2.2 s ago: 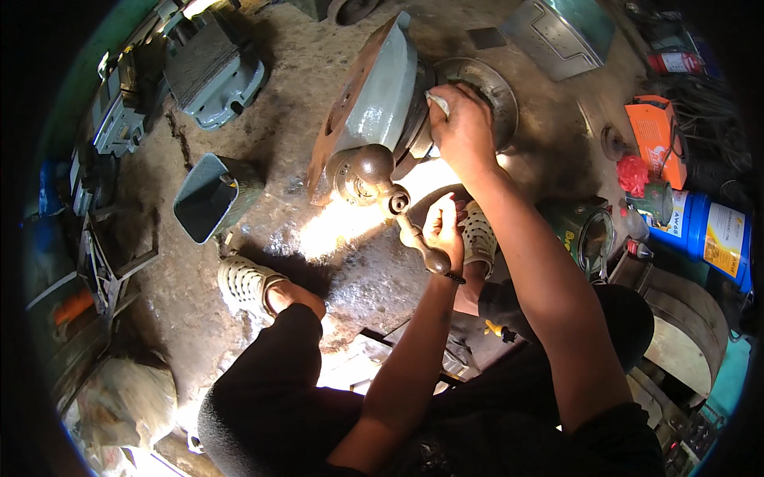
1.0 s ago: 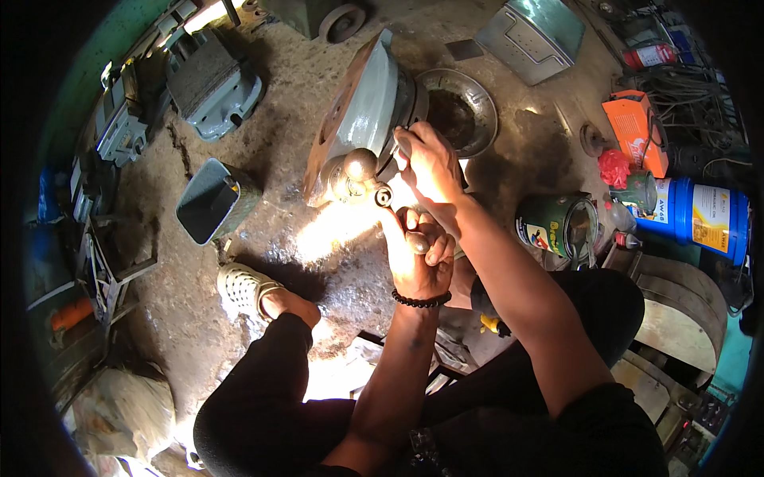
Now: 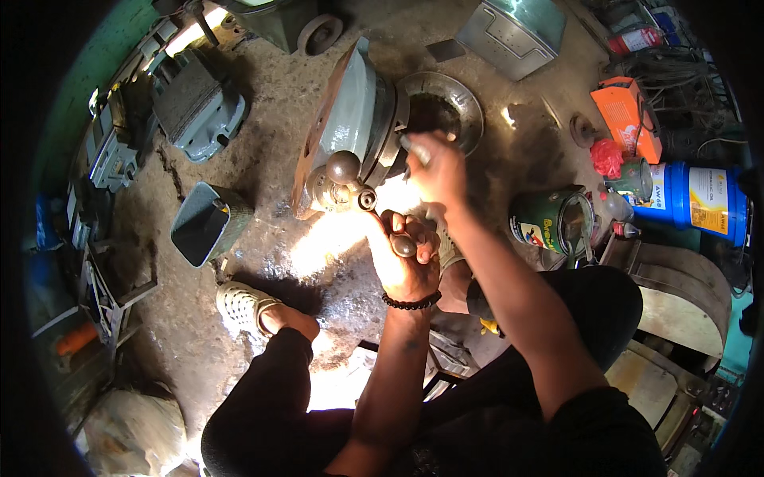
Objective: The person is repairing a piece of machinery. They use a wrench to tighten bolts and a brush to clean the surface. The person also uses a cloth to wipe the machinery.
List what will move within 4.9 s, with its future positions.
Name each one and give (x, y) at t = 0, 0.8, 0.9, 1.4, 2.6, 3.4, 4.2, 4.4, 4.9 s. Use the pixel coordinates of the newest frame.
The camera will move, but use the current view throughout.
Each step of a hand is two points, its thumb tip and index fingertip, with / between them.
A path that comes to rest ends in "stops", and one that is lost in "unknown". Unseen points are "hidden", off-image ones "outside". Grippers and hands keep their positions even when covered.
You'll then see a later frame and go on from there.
grey rotary table with crank handle: (350, 129) (354, 129) (354, 129) (351, 121) (350, 123) (349, 126) (369, 113) (372, 104) (372, 102)
white wiping cloth: (415, 153) (412, 127) (411, 131) (416, 115) (419, 124) (412, 139) (427, 113) (420, 115) (405, 114)
left hand: (357, 217)/(394, 230) (361, 229)/(397, 233) (361, 228)/(398, 231) (359, 223)/(400, 231) (370, 223)/(400, 221) (371, 221)/(403, 221) (331, 250)/(388, 254) (364, 249)/(383, 258) (373, 254)/(395, 266)
right hand: (407, 154)/(404, 138) (402, 101)/(394, 92) (403, 108)/(393, 98) (398, 82)/(391, 73) (410, 96)/(399, 89) (403, 111)/(394, 105) (409, 81)/(403, 78) (397, 85)/(392, 82) (385, 84)/(377, 83)

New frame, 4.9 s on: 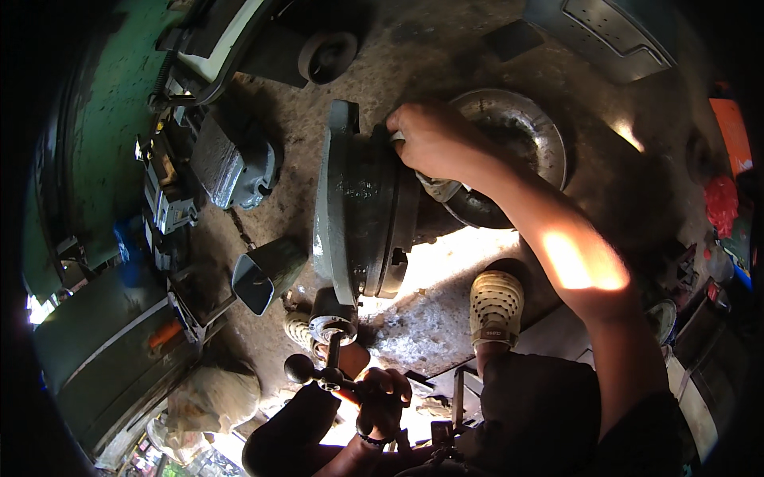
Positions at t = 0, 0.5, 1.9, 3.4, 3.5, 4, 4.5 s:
grey rotary table with crank handle: (361, 215) (358, 216) (370, 323) (373, 262) (371, 262) stops
white wiping cloth: (437, 184) (429, 224) (516, 441) outside outside (495, 476) outside
left hand: (348, 405)/(390, 390) (348, 409)/(381, 382) (376, 365)/(344, 323) (325, 308)/(328, 285) (321, 305)/(330, 285) (328, 297)/(336, 279) (332, 297)/(333, 283)
right hand: (402, 142)/(395, 137) (404, 190)/(390, 181) outside unknown

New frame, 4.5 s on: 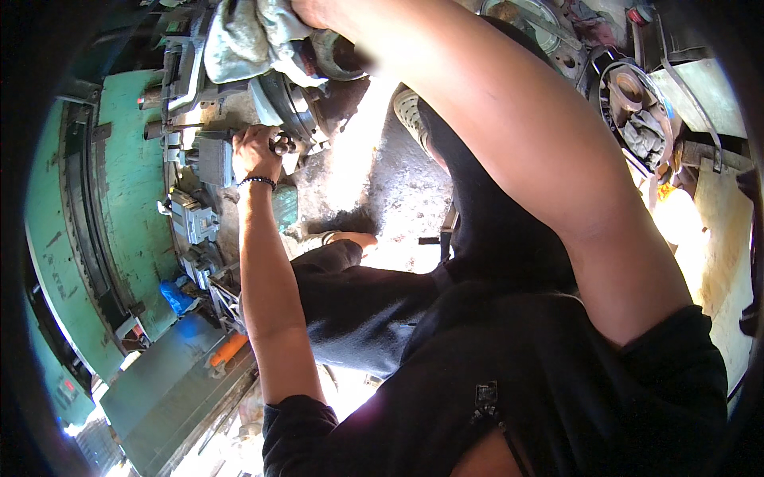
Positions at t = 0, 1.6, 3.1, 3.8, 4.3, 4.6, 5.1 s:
grey rotary table with crank handle: (286, 107) (283, 108) (280, 106) (272, 102) (266, 99) (283, 90) (308, 98)
white wiping cloth: (253, 42) (271, 41) outside outside stops
left hand: (279, 140)/(275, 129) (278, 146)/(279, 132) (280, 140)/(278, 126) (282, 135)/(286, 124) (285, 136)/(288, 122) (288, 134)/(283, 118) (278, 153)/(260, 168)
right hand: outside outside outside outside (307, 43)/(322, 51) (319, 42)/(325, 59) (307, 53)/(314, 67)

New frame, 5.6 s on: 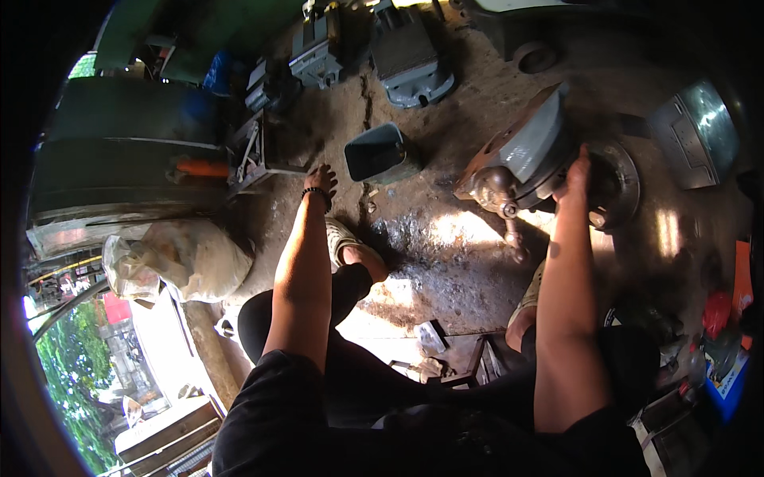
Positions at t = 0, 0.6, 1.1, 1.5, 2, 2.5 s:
small grey-green plastic bin: (381, 155) (381, 155) (378, 154) (318, 177) (324, 183) (324, 183)
left hand: (324, 164)/(330, 165) (358, 186)/(338, 140) (363, 184)/(359, 127) (320, 202)/(291, 163) (448, 180)/(437, 186) (498, 192)/(504, 218)

